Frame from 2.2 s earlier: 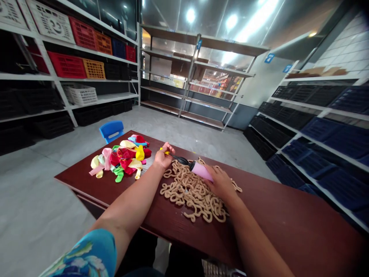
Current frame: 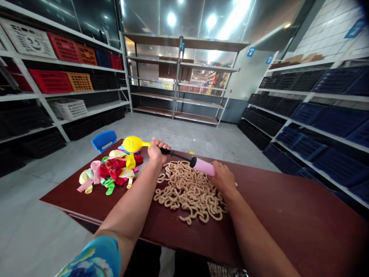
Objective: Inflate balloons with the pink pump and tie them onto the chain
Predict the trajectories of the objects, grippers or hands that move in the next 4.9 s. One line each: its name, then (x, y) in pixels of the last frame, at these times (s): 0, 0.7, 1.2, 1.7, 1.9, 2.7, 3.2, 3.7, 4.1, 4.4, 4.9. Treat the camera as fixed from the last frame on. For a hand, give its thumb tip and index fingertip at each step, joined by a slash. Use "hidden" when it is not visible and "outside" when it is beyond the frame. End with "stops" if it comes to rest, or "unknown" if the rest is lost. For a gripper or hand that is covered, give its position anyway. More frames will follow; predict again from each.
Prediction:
yellow Hello Kitty balloon: (133, 144) (129, 138) (138, 140) (127, 143) (130, 140) (128, 148) (137, 144) (127, 150) (138, 138) (125, 140) (139, 140)
left hand: (155, 137)/(157, 145) (154, 136)/(157, 144) (161, 139)/(164, 149) (152, 139)/(156, 145) (156, 139)/(159, 147) (155, 139)/(157, 146) (164, 140)/(168, 149) (156, 139)/(159, 147) (165, 140)/(169, 150) (155, 138)/(159, 146) (167, 141)/(170, 151)
right hand: (210, 174)/(212, 168) (209, 174)/(210, 168) (203, 175)/(205, 169) (214, 174)/(214, 167) (210, 174)/(211, 167) (217, 172)/(217, 166) (204, 173)/(205, 166) (212, 173)/(213, 166) (202, 173)/(204, 166) (216, 171)/(215, 164) (203, 173)/(204, 165)

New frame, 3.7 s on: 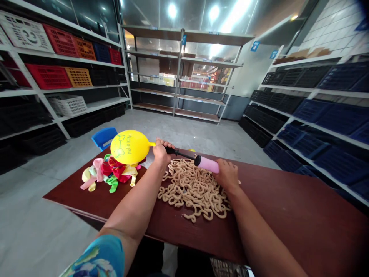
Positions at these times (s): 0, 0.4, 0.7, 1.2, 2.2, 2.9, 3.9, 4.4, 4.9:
yellow Hello Kitty balloon: (130, 147) (141, 135) (128, 137) (142, 137) (142, 140) (139, 144) (140, 142) (123, 140) (138, 141)
pink hand pump: (205, 163) (197, 163) (208, 162) (198, 162) (200, 162) (205, 161) (201, 162) (211, 162) (199, 162)
left hand: (158, 136)/(162, 144) (168, 137)/(172, 147) (158, 135)/(162, 143) (170, 138)/(173, 148) (172, 139)/(174, 148) (171, 140)/(174, 149) (173, 140)/(175, 150) (159, 136)/(163, 143) (172, 141)/(174, 149)
right hand: (216, 171)/(216, 163) (205, 171)/(207, 164) (219, 169)/(219, 162) (207, 171)/(208, 163) (208, 169)/(210, 161) (215, 166)/(216, 160) (210, 169)/(212, 159) (225, 167)/(224, 161) (209, 169)/(210, 160)

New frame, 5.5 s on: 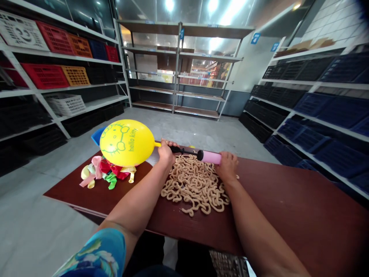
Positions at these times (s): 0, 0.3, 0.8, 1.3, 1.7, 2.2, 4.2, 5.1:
yellow Hello Kitty balloon: (127, 143) (131, 141) (119, 142) (126, 140) (121, 141) (124, 140) (217, 135) (239, 135)
pink hand pump: (207, 157) (197, 156) (203, 156) (199, 155) (202, 155) (200, 155) (227, 183) (227, 183)
left hand: (164, 137)/(167, 144) (167, 136)/(170, 144) (158, 136)/(162, 141) (162, 135)/(166, 141) (159, 135)/(163, 142) (162, 134)/(165, 141) (200, 165)/(202, 166) (207, 160)/(203, 169)
right hand: (219, 161)/(220, 155) (207, 163)/(208, 154) (215, 161)/(217, 152) (210, 161)/(212, 151) (212, 160)/(214, 150) (212, 163)/(213, 153) (197, 164)/(196, 158) (207, 161)/(203, 164)

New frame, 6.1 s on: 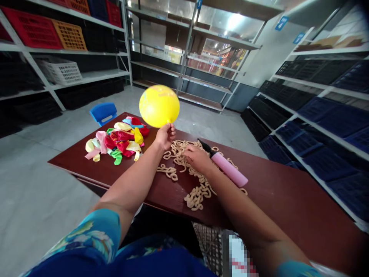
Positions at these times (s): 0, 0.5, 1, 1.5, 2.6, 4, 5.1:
yellow Hello Kitty balloon: (159, 106) (186, 99) (205, 124) (197, 122) (192, 124) (201, 125) (197, 113)
left hand: (172, 124)/(172, 126) (182, 129)/(184, 132) (195, 137)/(195, 141) (186, 132)/(188, 136) (187, 132)/(189, 137) (193, 140)/(193, 146) (198, 140)/(194, 143)
right hand: (187, 157)/(182, 158) (200, 139)/(198, 140) (198, 142)/(195, 140) (198, 143)/(196, 144) (201, 139)/(202, 139) (205, 133)/(205, 129) (188, 147)/(186, 140)

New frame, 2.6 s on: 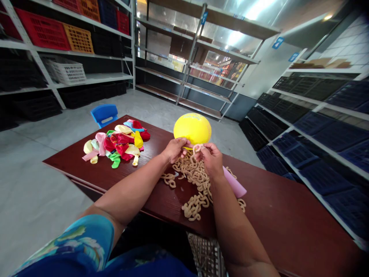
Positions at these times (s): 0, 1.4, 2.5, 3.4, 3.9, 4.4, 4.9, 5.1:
yellow Hello Kitty balloon: (193, 131) (202, 132) (198, 121) (213, 124) (260, 153) (204, 107) (200, 127) (207, 134)
tan elastic loop: (197, 151) (195, 146) hidden hidden (195, 161) (194, 150) stops
left hand: (188, 139)/(189, 143) (193, 147)/(193, 153) (198, 148)/(194, 150) (198, 151)/(196, 153) (212, 170)/(204, 171) (192, 144)/(190, 146) (191, 146)/(188, 149) (192, 146)/(190, 152)
right hand: (202, 146)/(203, 147) (206, 141)/(206, 137) (188, 153)/(186, 146) unknown

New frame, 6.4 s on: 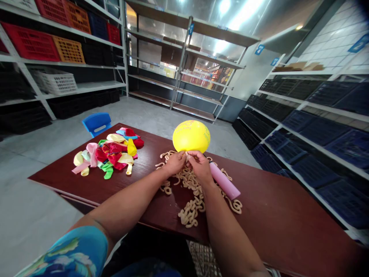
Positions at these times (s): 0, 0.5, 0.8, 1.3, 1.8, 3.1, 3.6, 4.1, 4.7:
yellow Hello Kitty balloon: (191, 138) (192, 137) (186, 139) (184, 142) (195, 128) hidden hidden hidden hidden
tan elastic loop: (187, 155) (188, 155) (196, 158) (199, 160) (198, 149) hidden hidden hidden hidden
uninflated yellow balloon: (131, 148) (131, 148) (131, 148) (131, 148) (131, 148) (131, 148) (131, 148) (142, 149) (150, 153)
left hand: (187, 154)/(188, 160) (188, 153)/(187, 159) (193, 162)/(187, 168) (195, 168)/(189, 173) (193, 142)/(191, 147) (131, 156)/(131, 155) (132, 149)/(131, 150) (140, 148)/(140, 148) (151, 156)/(148, 153)
right hand: (189, 156)/(188, 154) (190, 156)/(192, 158) (201, 152)/(201, 154) (205, 152)/(205, 155) (204, 153)/(205, 149) (156, 193)/(151, 191) (151, 259)/(144, 245) (155, 250)/(150, 257) (200, 178)/(199, 173)

